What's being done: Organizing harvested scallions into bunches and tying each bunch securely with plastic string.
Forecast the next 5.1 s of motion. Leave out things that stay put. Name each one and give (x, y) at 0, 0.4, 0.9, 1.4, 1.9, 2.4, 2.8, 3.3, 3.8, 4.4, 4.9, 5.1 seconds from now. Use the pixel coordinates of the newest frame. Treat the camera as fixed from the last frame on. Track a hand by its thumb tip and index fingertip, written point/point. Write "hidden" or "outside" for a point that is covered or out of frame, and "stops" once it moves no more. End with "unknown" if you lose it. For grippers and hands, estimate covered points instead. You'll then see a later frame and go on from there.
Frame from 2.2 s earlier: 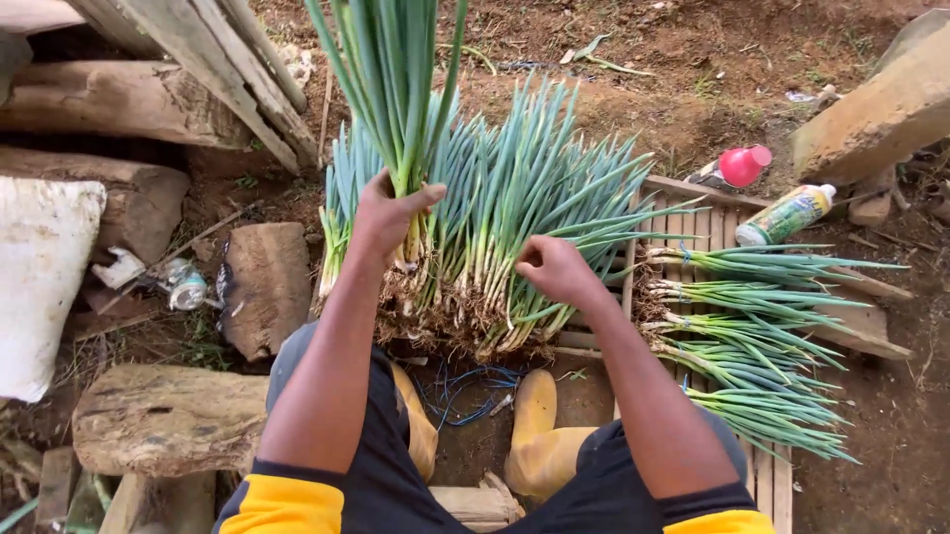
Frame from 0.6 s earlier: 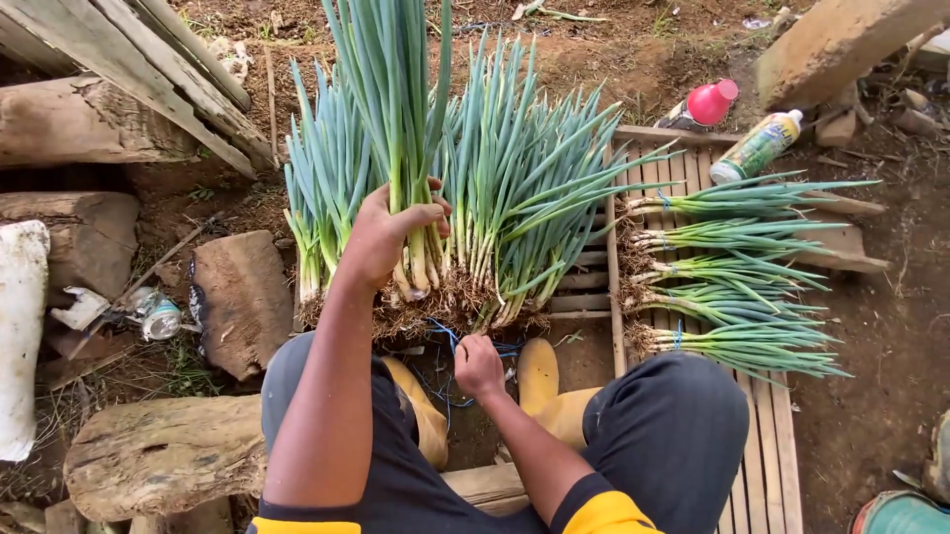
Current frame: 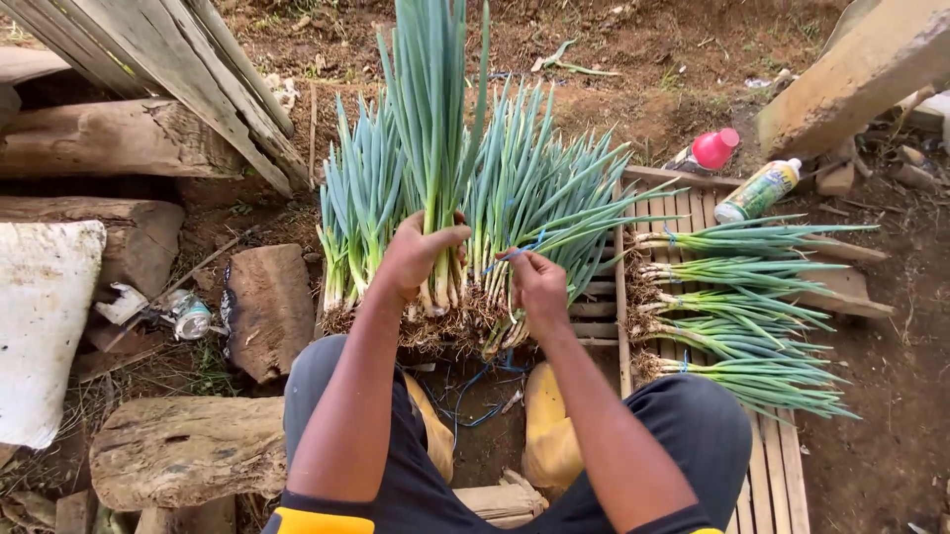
bunch of scallions: (438, 171) (470, 180) (487, 190) (453, 169) (404, 166) (424, 171) (452, 180) (502, 178) (507, 179) (500, 189) stops
blue plastic string: (522, 249) (512, 262) (539, 262) (474, 338) hidden hidden hidden hidden hidden hidden hidden hidden
blue plastic string: hidden hidden hidden hidden hidden (498, 328) (521, 255) (519, 263) hidden hidden hidden hidden
left hand: (490, 228)/(446, 214) (502, 244)/(463, 221) (505, 263)/(467, 232) (478, 240)/(460, 231) (440, 225)/(417, 209) (471, 214)/(421, 206) (487, 240)/(469, 232) (524, 252)/(527, 246) (535, 243)/(522, 239) (535, 241)/(488, 238) (539, 243)/(495, 242) (544, 241)/(499, 242)
right hand: (513, 252)/(499, 258) (511, 278)/(502, 278) (504, 266)/(494, 265) (502, 327)/(495, 333) (472, 380)/(470, 380) (483, 330)/(471, 337) (539, 254)/(520, 250) (526, 270)/(520, 268) (538, 254)/(519, 245) (524, 258)/(514, 254) stops

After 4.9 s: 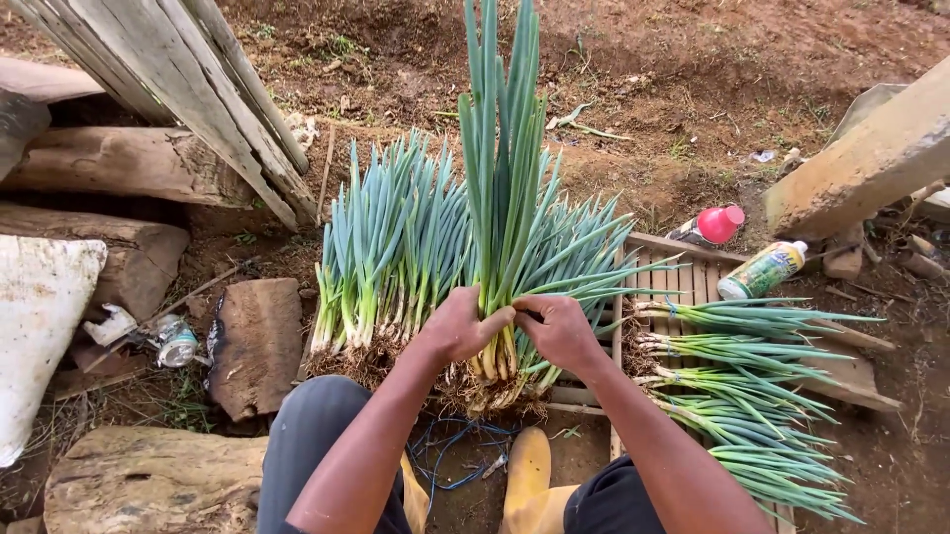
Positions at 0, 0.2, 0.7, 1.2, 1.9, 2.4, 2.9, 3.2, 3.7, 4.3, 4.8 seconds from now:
bunch of scallions: (497, 237) (493, 240) (485, 241) (413, 228) (448, 247) (453, 250) (452, 260) (465, 272) (459, 248) (507, 253) (527, 259)
blue plastic string: hidden hidden hidden hidden (472, 276) hidden hidden hidden hidden hidden (493, 323)
left hand: (531, 305)/(489, 295) (536, 303)/(493, 296) (523, 305)/(505, 317) (487, 265)/(478, 272) (482, 245)/(493, 261) (495, 258)/(487, 272) (483, 295)/(448, 326) (482, 291)/(446, 321) (501, 306)/(448, 278) (504, 318)/(479, 321) (468, 295)/(467, 298)
right hand: (517, 311)/(505, 305) (515, 313)/(502, 308) (523, 312)/(512, 308) (495, 303)/(485, 294) (512, 347)/(508, 302) (526, 305)/(521, 298) (499, 320)/(495, 316) (489, 339)/(489, 326) (496, 320)/(488, 314) (486, 293)/(487, 283) (512, 282)/(506, 288)

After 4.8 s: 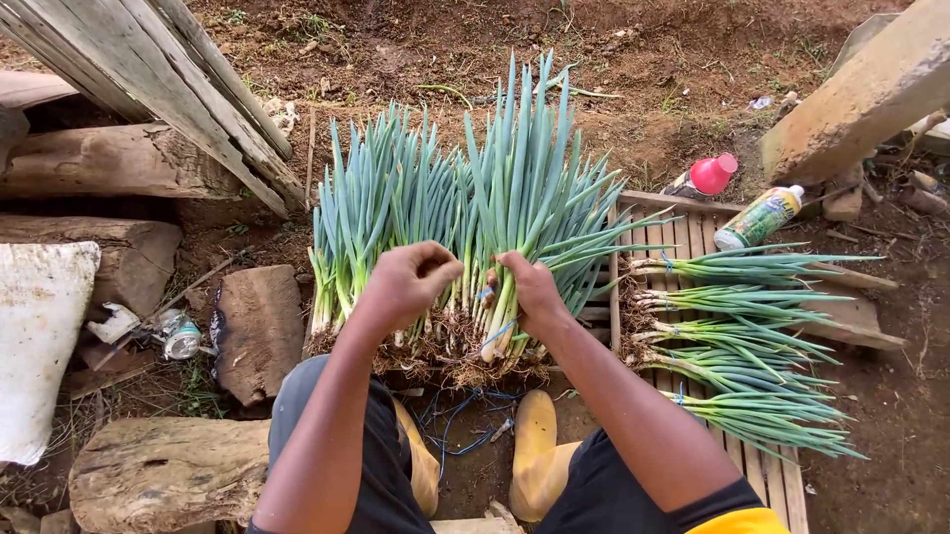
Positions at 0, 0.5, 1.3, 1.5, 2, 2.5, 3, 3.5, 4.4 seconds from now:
bunch of scallions: (517, 230) (527, 233) (497, 239) (479, 240) (468, 242) (473, 253) (478, 265) stops
blue plastic string: (487, 297) hidden hidden hidden (469, 311) (501, 278) (481, 297) (481, 296) hidden
left hand: (457, 268)/(457, 272) (504, 291)/(512, 276) (475, 278)/(483, 300) (461, 275)/(479, 292) (447, 265)/(461, 279) (463, 284)/(469, 291) (471, 298)/(470, 306) stops
right hand: (503, 254)/(497, 261) (524, 244)/(508, 252) (477, 259)/(495, 266) (465, 255)/(468, 269) (482, 298)/(474, 274) (480, 291)/(475, 287) (488, 299)/(485, 297) (488, 297)/(485, 292) (472, 308)/(470, 300)

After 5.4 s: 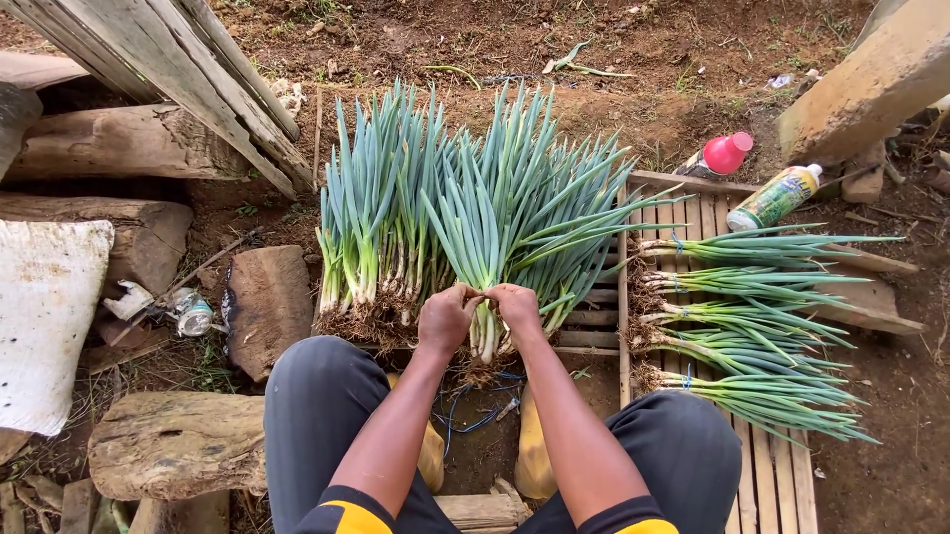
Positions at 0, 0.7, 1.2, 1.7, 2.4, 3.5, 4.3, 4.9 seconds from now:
blue plastic string: (484, 295) (487, 294) (491, 299) (504, 295) (503, 303) hidden hidden hidden
left hand: (478, 300)/(476, 297) (485, 291)/(488, 291) (482, 308)/(481, 305) (498, 297)/(496, 294) (498, 304)/(494, 302) (476, 311)/(478, 313) (492, 307)/(491, 308) (488, 303)/(487, 306)
right hand: (489, 292)/(487, 297) (492, 284)/(490, 283) (500, 302)/(498, 300) (501, 299)/(502, 298) (514, 297)/(507, 299) (510, 295)/(505, 299) (506, 298)/(499, 303) (487, 310)/(491, 304)

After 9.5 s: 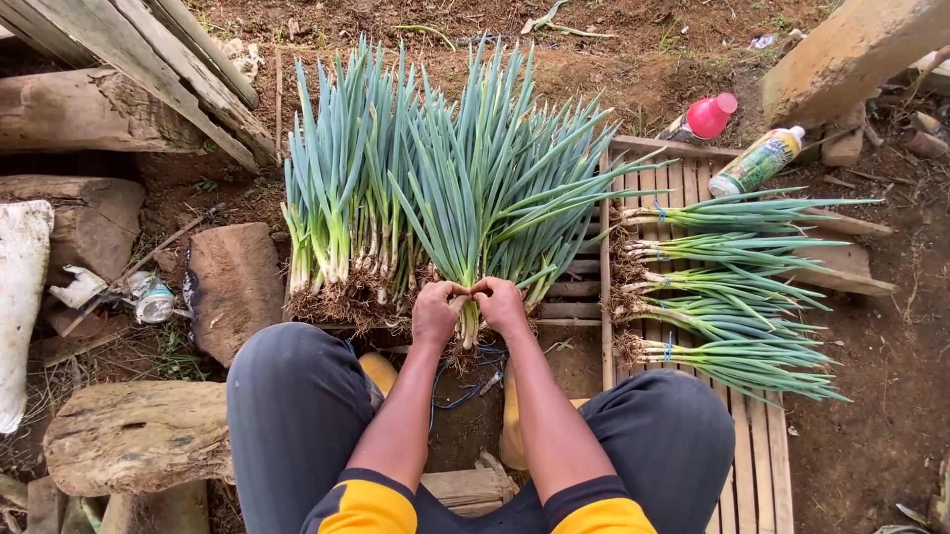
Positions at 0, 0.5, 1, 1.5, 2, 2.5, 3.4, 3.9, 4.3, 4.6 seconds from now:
bunch of scallions: (465, 245) (465, 245) (465, 245) (465, 246) (467, 244) (466, 246) (459, 249) (452, 245) (476, 210) (551, 199)
blue plastic string: hidden (471, 291) (469, 292) (470, 292) (471, 293) (468, 295) (461, 298) (449, 296) (465, 296) (504, 279)
left hand: (464, 298)/(465, 295) (467, 293)/(466, 291) (468, 293)/(466, 290) (469, 298)/(467, 298) (469, 292)/(465, 295) (463, 292)/(459, 293) (457, 307)/(443, 294) (475, 310)/(442, 287) (503, 297)/(468, 260) (506, 281)/(508, 260)
right hand: (475, 298)/(468, 293) (475, 297)/(473, 283) (474, 296)/(473, 285) (475, 293)/(475, 286) (478, 302)/(475, 295) (479, 298)/(478, 294) (488, 302)/(477, 290) (475, 284)/(470, 284) (463, 245)/(479, 236) (523, 212)/(516, 218)

